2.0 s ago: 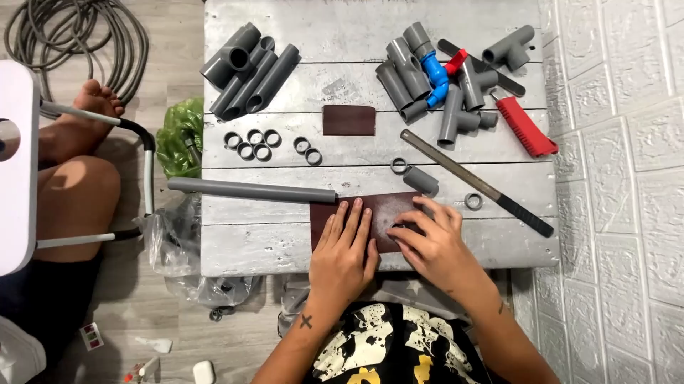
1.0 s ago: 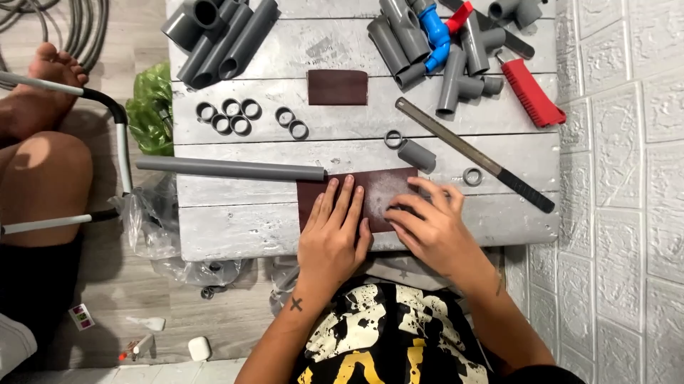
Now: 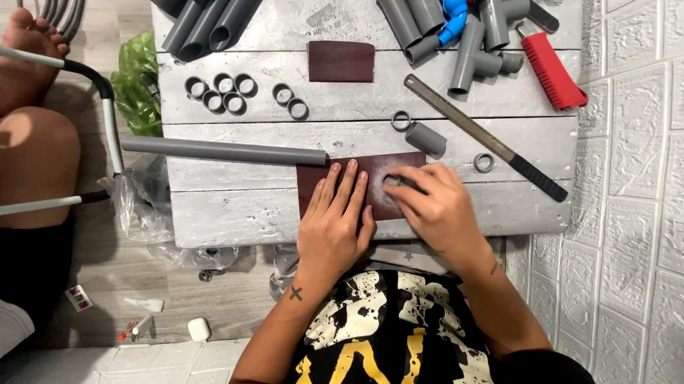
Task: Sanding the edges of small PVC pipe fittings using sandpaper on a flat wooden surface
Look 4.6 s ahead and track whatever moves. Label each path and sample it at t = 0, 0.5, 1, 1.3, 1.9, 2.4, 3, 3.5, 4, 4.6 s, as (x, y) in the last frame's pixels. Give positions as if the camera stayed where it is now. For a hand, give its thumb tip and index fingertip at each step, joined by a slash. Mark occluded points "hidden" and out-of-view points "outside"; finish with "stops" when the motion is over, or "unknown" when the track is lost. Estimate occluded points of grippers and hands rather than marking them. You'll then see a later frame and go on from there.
small grey PVC ring: (392, 183) (400, 186) (406, 190) (388, 190) (401, 188) (407, 188) (400, 194) (391, 186) (387, 192) (403, 187)
right hand: (394, 188)/(388, 188) (399, 188)/(399, 191) (405, 191)/(407, 194) (386, 189)/(389, 191) (402, 188)/(406, 190) (411, 188)/(411, 190) (403, 199)/(403, 202) (386, 195)/(389, 183) (384, 195)/(381, 189) (400, 190)/(393, 184)

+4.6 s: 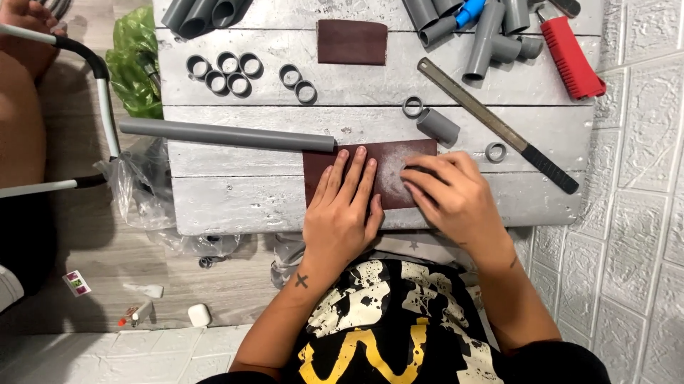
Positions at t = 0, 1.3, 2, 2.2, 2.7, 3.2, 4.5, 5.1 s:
small grey PVC ring: (410, 174) (406, 186) (390, 172) (410, 171) (410, 173) (413, 186) (413, 141) (412, 152)
left hand: (375, 192)/(374, 157) (375, 191)/(374, 157) (374, 191)/(373, 156) (374, 191)/(373, 156) (372, 192)/(371, 158) (371, 192)/(367, 154) (400, 164)/(407, 150) (393, 143)/(412, 143)
right hand: (408, 177)/(401, 171) (407, 191)/(398, 180) (390, 178)/(385, 168) (409, 174)/(405, 162) (410, 176)/(403, 167) (421, 206)/(407, 182) (401, 164)/(415, 134) (414, 150)/(424, 144)

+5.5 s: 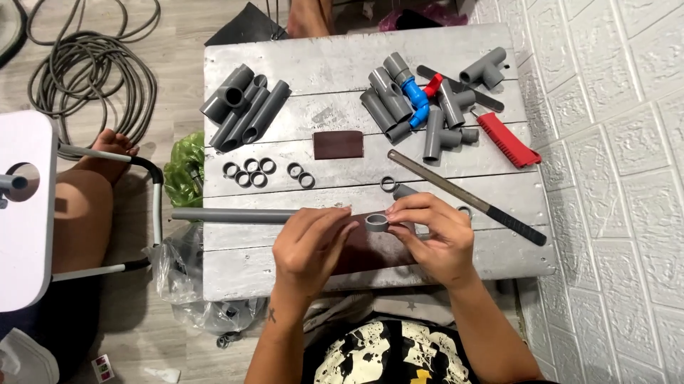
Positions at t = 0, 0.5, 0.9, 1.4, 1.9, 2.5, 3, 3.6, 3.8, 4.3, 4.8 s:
small grey PVC ring: (376, 222) (374, 225) (377, 230) (381, 233) (381, 241) (380, 242) (395, 225) (388, 223) (388, 223) (387, 247) (380, 251)
left hand: (352, 217)/(349, 210) (361, 230)/(357, 218) (381, 237)/(376, 225) (365, 236)/(364, 226) (367, 239)/(369, 237) (380, 253)/(373, 239) (351, 233)/(349, 244) (335, 238)/(350, 233) (348, 239)/(359, 228) (378, 248)/(380, 236) (370, 253)/(372, 249)
right hand: (384, 220)/(387, 219) (382, 222)/(384, 221) (378, 226)/(380, 225) (392, 232)/(393, 229) (389, 241)/(392, 236) (390, 239)/(391, 236) (400, 228)/(403, 227) (423, 224)/(410, 228) (393, 238)/(394, 224) (388, 258)/(391, 233) (387, 259)/(376, 255)

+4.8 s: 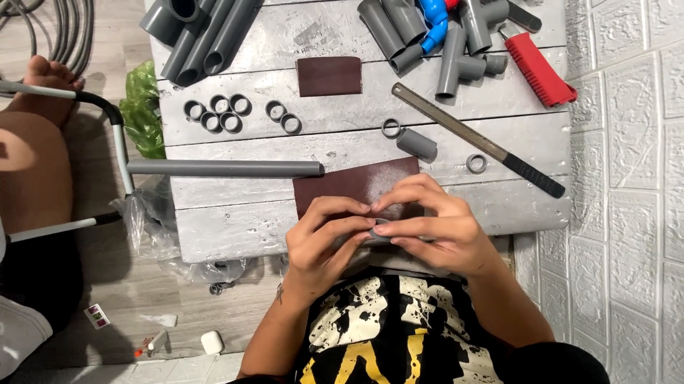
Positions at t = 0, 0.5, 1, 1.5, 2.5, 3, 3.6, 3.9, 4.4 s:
small grey PVC ring: (379, 226) (372, 222) (374, 220) (385, 198) (373, 190) (367, 196) (368, 198) (386, 197) (387, 201)
left hand: (368, 227)/(370, 223) (363, 224)/(362, 218) (364, 221)/(361, 217) (367, 207)/(363, 183) (356, 210)/(351, 180) stops
right hand: (388, 237)/(376, 232) (407, 212)/(396, 215) (395, 223)/(380, 209) (385, 206)/(385, 197) (375, 197)/(366, 193) (375, 201)/(360, 201) (374, 200)/(362, 204) (383, 201)/(377, 198) (385, 205)/(377, 195)

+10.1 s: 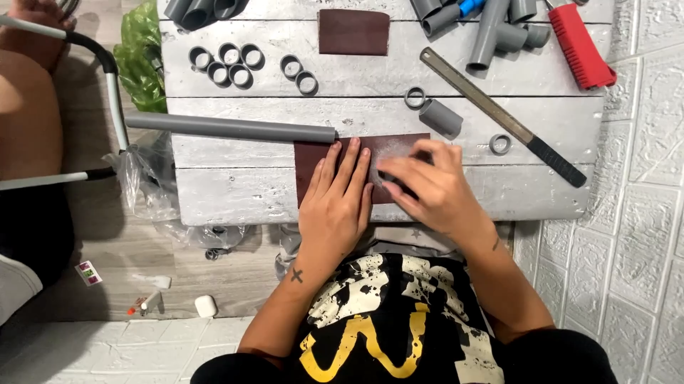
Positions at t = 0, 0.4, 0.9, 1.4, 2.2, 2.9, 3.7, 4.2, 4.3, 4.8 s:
small grey PVC ring: (386, 174) (391, 169) (402, 175) (391, 172) (388, 172) (387, 173) (394, 174) (391, 181) (385, 174) (399, 171)
right hand: (385, 177)/(377, 163) (388, 174)/(382, 158) (399, 183)/(397, 163) (390, 178)/(382, 162) (388, 177)/(379, 163) (388, 178)/(379, 165) (392, 177)/(385, 161) (389, 188)/(382, 172) (385, 180)/(375, 164) (400, 178)/(392, 162)

